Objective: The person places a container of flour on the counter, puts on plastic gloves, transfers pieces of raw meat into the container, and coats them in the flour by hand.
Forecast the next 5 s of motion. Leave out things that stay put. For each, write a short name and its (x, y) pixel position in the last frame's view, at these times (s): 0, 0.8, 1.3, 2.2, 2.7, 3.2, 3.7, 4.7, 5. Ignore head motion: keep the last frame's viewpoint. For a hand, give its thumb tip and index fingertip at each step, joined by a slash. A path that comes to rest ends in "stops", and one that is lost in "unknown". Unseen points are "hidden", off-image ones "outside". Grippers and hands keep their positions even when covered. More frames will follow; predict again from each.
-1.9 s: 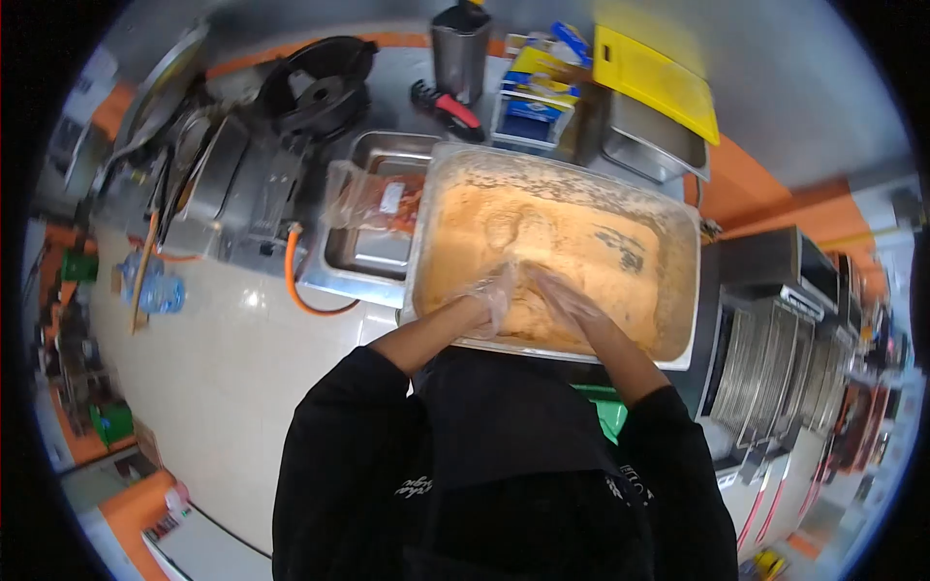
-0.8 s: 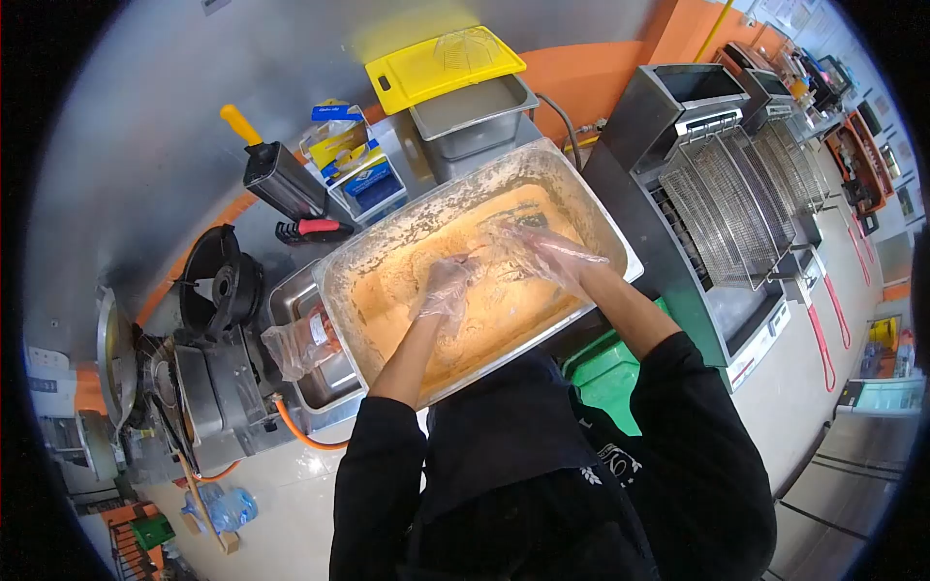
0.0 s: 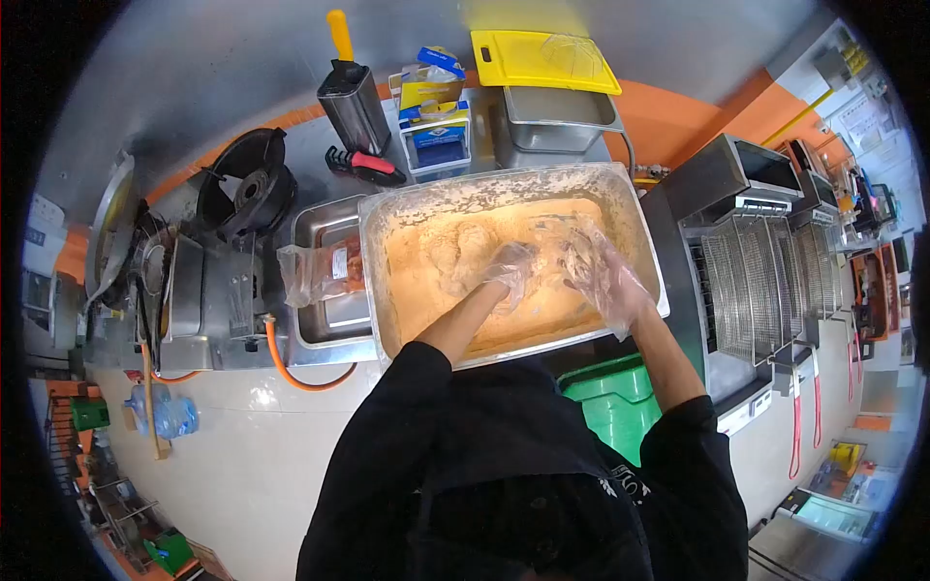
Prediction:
left hand: (534, 251)/(535, 259) (565, 241)/(570, 254) (585, 269)/(554, 238) (616, 364)/(608, 345) (444, 455)/(451, 440) (292, 560)/(294, 550) (193, 541)/(196, 537) (176, 486)/(183, 488) (186, 486)/(194, 487)
right hand: (603, 239)/(578, 230) (607, 318)/(596, 290) (608, 269)/(616, 252) (639, 305)/(643, 299) (513, 460)/(495, 435) (332, 478)/(335, 459) (274, 463)/(276, 456) (147, 342)/(150, 340) (149, 322)/(153, 321)

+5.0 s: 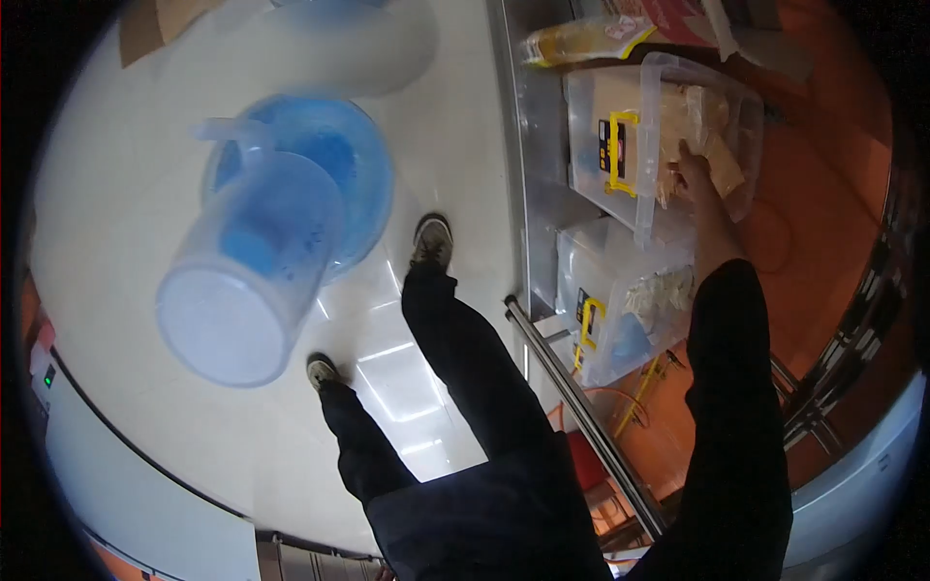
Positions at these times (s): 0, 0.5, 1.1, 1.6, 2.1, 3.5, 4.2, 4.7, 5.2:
clear plastic bag of breading flour: (708, 157) (774, 265) outside outside outside (596, 580) outside stops
left hand: (387, 577)/(383, 566) outside/(347, 572) outside outside outside (600, 567)/(600, 564) (597, 570)/(600, 570) (607, 561)/(608, 558) (608, 562)/(610, 559)
right hand: (678, 143)/(672, 163) (752, 283)/(743, 283) outside outside outside (595, 575)/(596, 573) (602, 580)/(601, 577) outside/(600, 580) outside

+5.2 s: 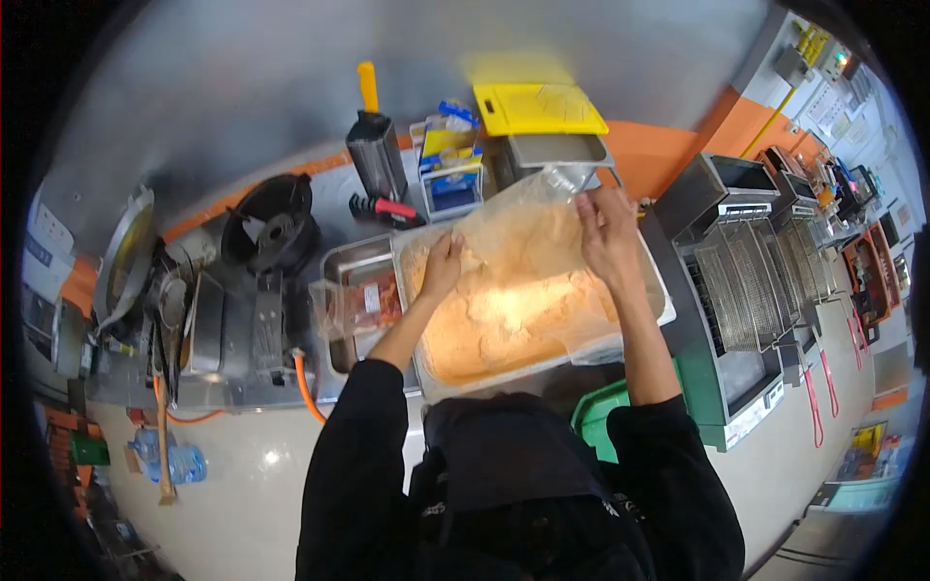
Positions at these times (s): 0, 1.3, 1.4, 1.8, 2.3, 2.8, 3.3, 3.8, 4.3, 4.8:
clear plastic bag of breading flour: (523, 232) (513, 223) (514, 220) (552, 236) (567, 239) (555, 242) (552, 232) (561, 232) (553, 217) (553, 223)
left hand: (461, 235)/(465, 229) (460, 240)/(462, 233) (458, 237)/(459, 229) (467, 216)/(462, 198) (489, 225)/(486, 191) (480, 221)/(472, 212) (472, 226)/(477, 214) (483, 240)/(490, 234) (491, 243)/(492, 238) (466, 213)/(466, 204)
right hand: (577, 198)/(582, 203) (550, 179)/(557, 185) (569, 177)/(572, 180) (628, 238)/(625, 236) (636, 239)/(637, 239) (631, 244)/(626, 243) (631, 242)/(625, 241) (636, 221)/(634, 219) (621, 187)/(622, 181) (636, 246)/(634, 243)

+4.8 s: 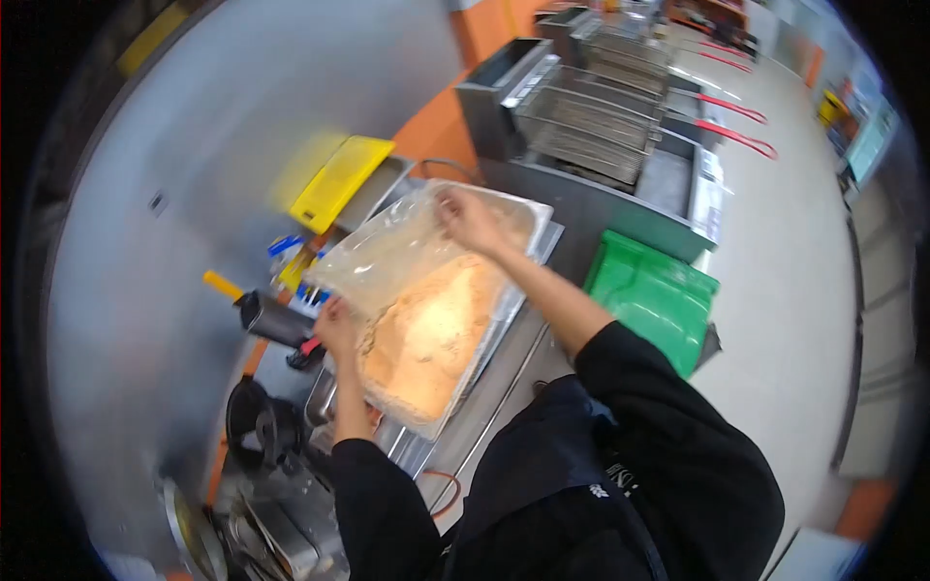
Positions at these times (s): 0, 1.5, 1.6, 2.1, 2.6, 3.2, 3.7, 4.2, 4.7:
clear plastic bag of breading flour: (385, 253) (623, 347) (632, 345) (641, 320) hidden hidden hidden hidden hidden
left hand: (341, 302)/(337, 297) (590, 330)/(594, 321) (598, 329)/(600, 323) (588, 360)/(585, 351) (510, 291)/(506, 280) (468, 297)/(471, 306) (376, 288)/(406, 287) (348, 324)/(353, 308) (351, 331)/(358, 316)
right hand: (436, 208)/(437, 206) (647, 374)/(646, 370) (659, 371)/(658, 367) (677, 353)/(692, 341) (511, 284)/(513, 297) (461, 296)/(460, 310) (395, 371)/(401, 377) (521, 237)/(518, 238) (479, 247)/(485, 241)

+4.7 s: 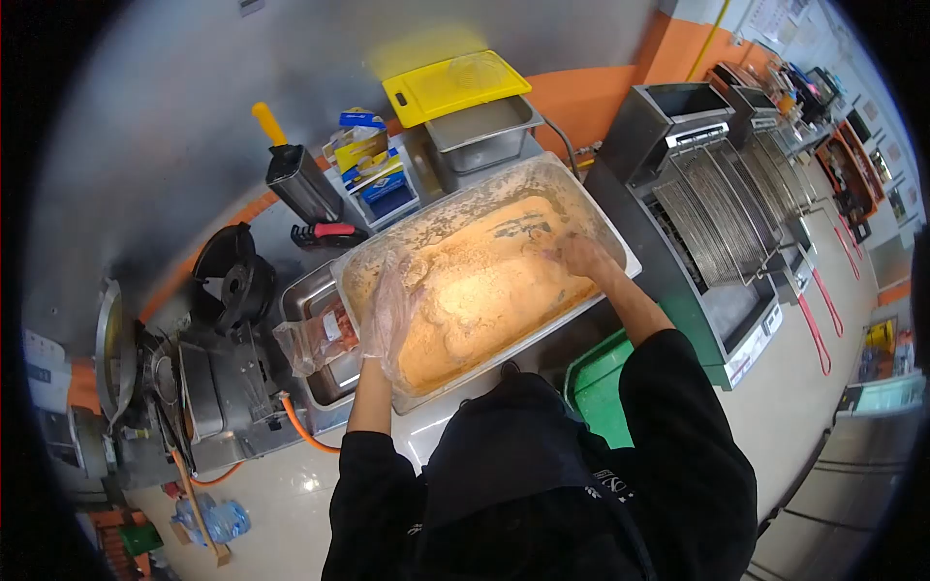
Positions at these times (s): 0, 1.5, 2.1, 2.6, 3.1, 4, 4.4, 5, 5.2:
flour-coated chicken pieces: hidden hidden hidden hidden (456, 290) (435, 269) (436, 280) (434, 272) (433, 269)
left hand: (385, 268)/(399, 250) (480, 266)/(493, 270) (511, 281)/(510, 298) (505, 284)/(504, 295) (401, 291)/(405, 295) (418, 290)/(424, 306) (416, 301)/(416, 313) (435, 306)/(438, 320) (397, 276)/(402, 285)
right hand: (555, 255)/(564, 252) (489, 248)/(502, 241) (488, 284)/(493, 256) (459, 281)/(461, 235) (493, 251)/(480, 252) (469, 269)/(455, 267) (460, 303)/(475, 299) (480, 336)/(480, 316) (451, 289)/(450, 266)

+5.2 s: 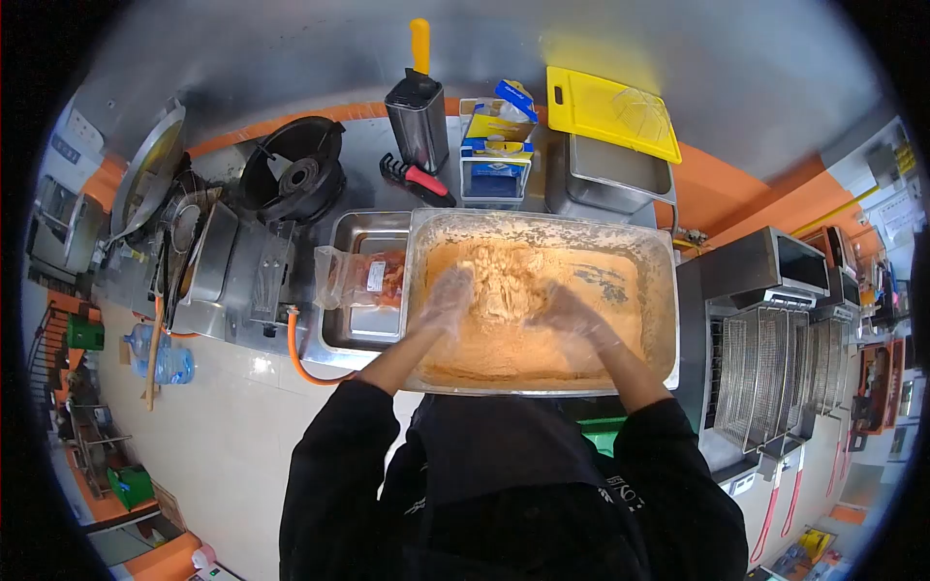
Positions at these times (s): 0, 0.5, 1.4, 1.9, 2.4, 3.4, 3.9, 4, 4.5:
flour-coated chicken pieces: (506, 285) (499, 285) (500, 296) (500, 281) (510, 272) (514, 282) (512, 263) (512, 258) (516, 284)
left hand: (468, 271)/(467, 278) (469, 257)/(465, 267) (470, 287)/(463, 296) (456, 343)/(452, 336) (457, 285)/(444, 284) (472, 240)/(465, 251) (489, 231)/(489, 248) (482, 239)/(478, 253) (481, 248)/(480, 260)
right hand: (516, 321)/(524, 294) (553, 258)/(542, 254) (525, 305)/(525, 285) (552, 334)/(552, 325) (555, 284)/(549, 269) (548, 244)/(562, 260) (532, 239)/(526, 241) (546, 240)/(543, 247) (542, 273)/(539, 274)

